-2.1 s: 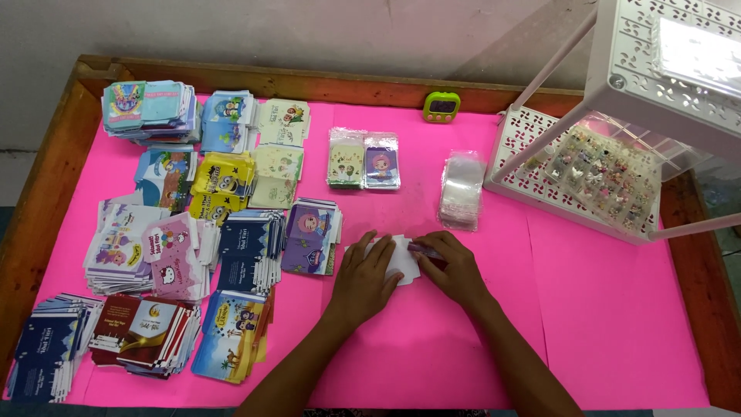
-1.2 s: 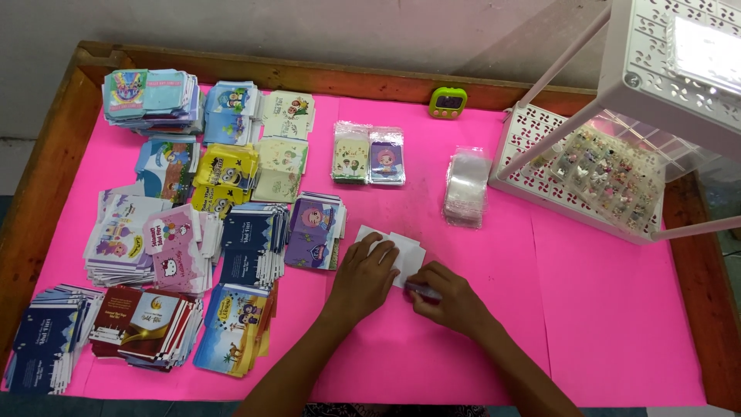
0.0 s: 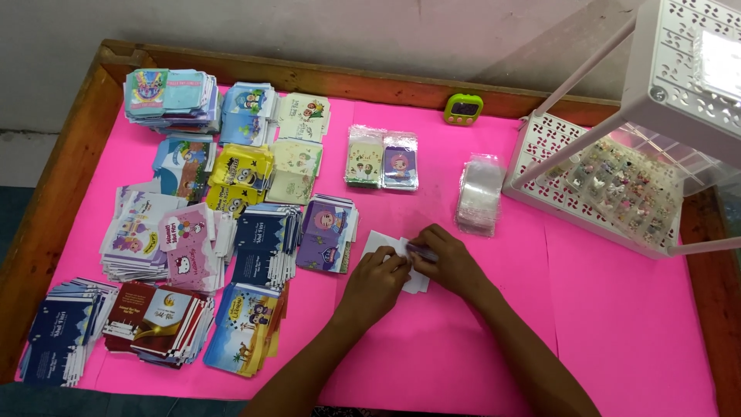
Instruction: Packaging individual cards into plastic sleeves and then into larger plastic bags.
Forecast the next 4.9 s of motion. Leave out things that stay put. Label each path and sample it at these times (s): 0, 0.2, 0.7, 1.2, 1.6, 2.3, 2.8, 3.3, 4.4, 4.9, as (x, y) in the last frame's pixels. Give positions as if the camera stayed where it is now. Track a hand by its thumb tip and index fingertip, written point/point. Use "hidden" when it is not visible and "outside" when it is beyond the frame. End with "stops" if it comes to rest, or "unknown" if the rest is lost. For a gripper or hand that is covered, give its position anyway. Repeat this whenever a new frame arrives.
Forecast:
small purple glue stick: (421, 251) (438, 267) (443, 268) (436, 269) (419, 248) (439, 271) (443, 268) (432, 255) (438, 271) (439, 270)
right hand: (412, 254)/(413, 245) (428, 269)/(433, 261) (432, 270)/(437, 262) (426, 273)/(429, 265) (410, 250)/(409, 242) (429, 272)/(433, 264) (433, 271)/(438, 263) (422, 261)/(425, 250) (427, 272)/(433, 266) (427, 271)/(433, 265)

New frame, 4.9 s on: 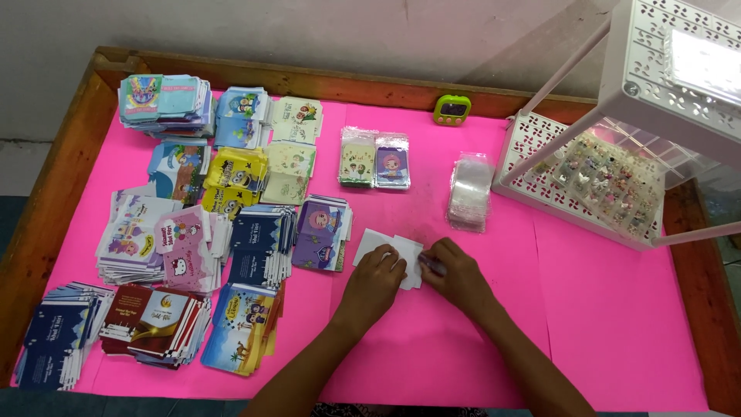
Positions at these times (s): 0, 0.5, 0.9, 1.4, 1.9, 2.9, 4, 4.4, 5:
small purple glue stick: (433, 265) (421, 252) (418, 253) (416, 250) (428, 281) (418, 253) (434, 268) (429, 284) (419, 249)
right hand: (421, 267)/(427, 260) (410, 255)/(414, 246) (409, 257)/(413, 248) (406, 254)/(408, 245) (417, 288)/(417, 276) (409, 257)/(410, 249) (422, 272)/(427, 261) (417, 290)/(420, 278) (411, 254)/(412, 245)

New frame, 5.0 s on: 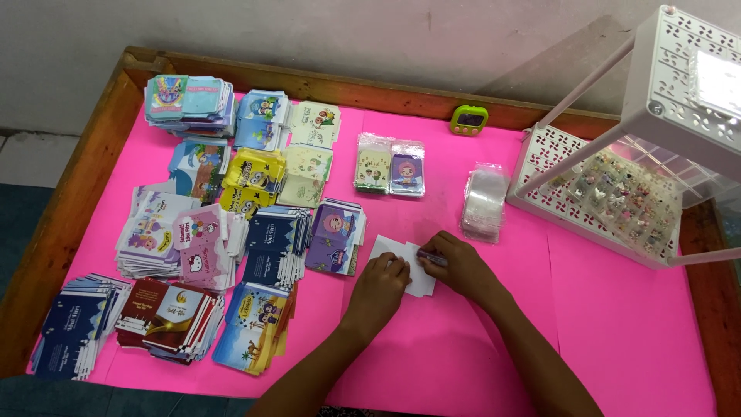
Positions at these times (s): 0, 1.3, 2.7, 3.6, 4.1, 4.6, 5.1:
purple printed card envelope with white inside: (403, 265) (403, 266) (404, 264) (411, 261) (431, 267) (428, 262) (426, 258)
small purple glue stick: (432, 257) (434, 301) (435, 300) (458, 263) (529, 234) (520, 225) (520, 225)
left hand: (408, 279)/(407, 269) (411, 282)/(411, 268) (416, 285)/(413, 270) (412, 280)/(417, 265) (435, 312)/(433, 276) (422, 291)/(425, 277) (419, 284)/(424, 276)
right hand: (423, 262)/(425, 253) (420, 304)/(425, 294) (424, 302)/(428, 294) (448, 265)/(455, 260) (533, 230)/(542, 221) (543, 228)/(582, 223) (432, 288)/(437, 303)

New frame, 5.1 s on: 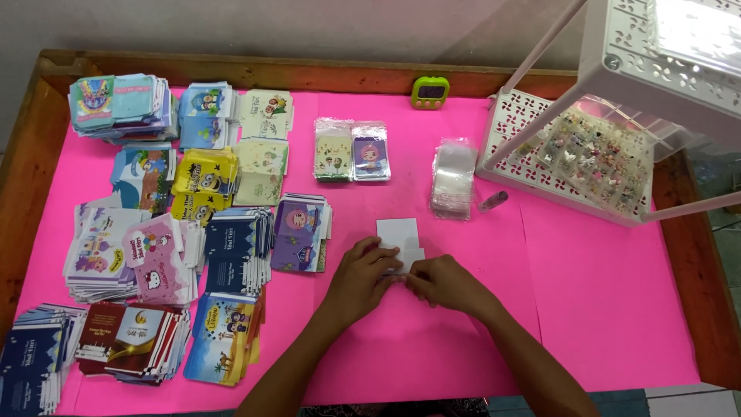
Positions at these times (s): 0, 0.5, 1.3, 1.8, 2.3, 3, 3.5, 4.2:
left hand: (394, 275)/(399, 266) (385, 278)/(396, 266) (378, 277)/(394, 265) (376, 279)/(394, 266) (374, 280)/(393, 264) (371, 280)/(394, 265) (370, 281)/(393, 265) (388, 273)/(399, 261)
right hand: (407, 279)/(414, 293) (404, 282)/(414, 290) (390, 282)/(402, 288) (390, 283)/(401, 289) (392, 286)/(402, 292) (400, 285)/(411, 293) (420, 290)/(432, 296) (417, 275)/(439, 266)

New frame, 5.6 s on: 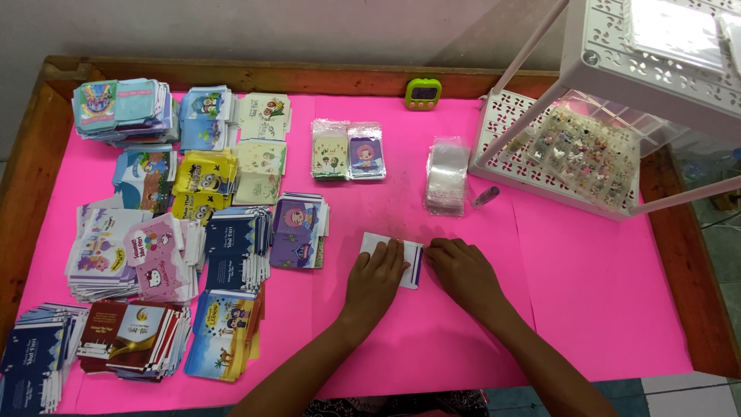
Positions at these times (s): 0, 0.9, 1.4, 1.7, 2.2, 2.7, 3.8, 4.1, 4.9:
purple printed card envelope with white inside: (391, 259) (390, 260) (389, 259) (390, 259) (393, 259) (389, 260) (407, 217) (409, 215) (404, 229)
left hand: (409, 264)/(401, 246) (406, 263)/(404, 243) (406, 263)/(403, 245) (406, 262)/(403, 244) (406, 260)/(399, 245) (400, 259)/(393, 249) (395, 248)/(391, 240) (392, 247)/(388, 236) (397, 252)/(395, 244)
right hand: (432, 260)/(427, 254) (414, 245)/(423, 255) (421, 236)/(425, 248) (415, 236)/(421, 249) (434, 251)/(440, 261) (416, 258)/(424, 250) (403, 242)/(407, 250) (416, 226)/(405, 248) (427, 236)/(419, 227)

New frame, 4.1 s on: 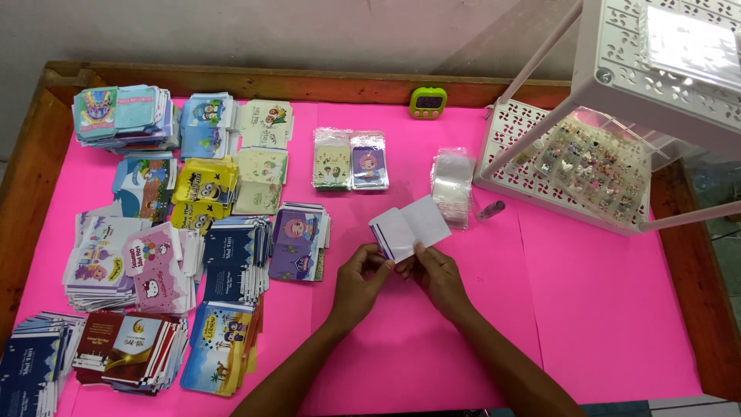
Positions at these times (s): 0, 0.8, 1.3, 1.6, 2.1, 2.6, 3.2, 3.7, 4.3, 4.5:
purple printed card envelope with white inside: (410, 229) (405, 243) (408, 248) (406, 251) (399, 245) (397, 248) (399, 254) (405, 261) (402, 289) (400, 291)
left hand: (391, 262)/(388, 251) (396, 268)/(395, 259) (395, 266)/(403, 264) (395, 265)/(400, 266) (387, 261)/(389, 255) (384, 257)/(388, 250) (388, 258)/(388, 262) (392, 264)/(393, 267) (394, 266)/(392, 261) (394, 267)/(395, 268)
right hand: (417, 241)/(405, 263) (428, 250)/(420, 240) (408, 258)/(414, 255) (405, 260)/(411, 257) (403, 259)/(406, 257) (410, 263)/(412, 264) (410, 262)/(412, 265) (415, 255)/(417, 260) (402, 271)/(396, 272) (403, 274)/(396, 276)

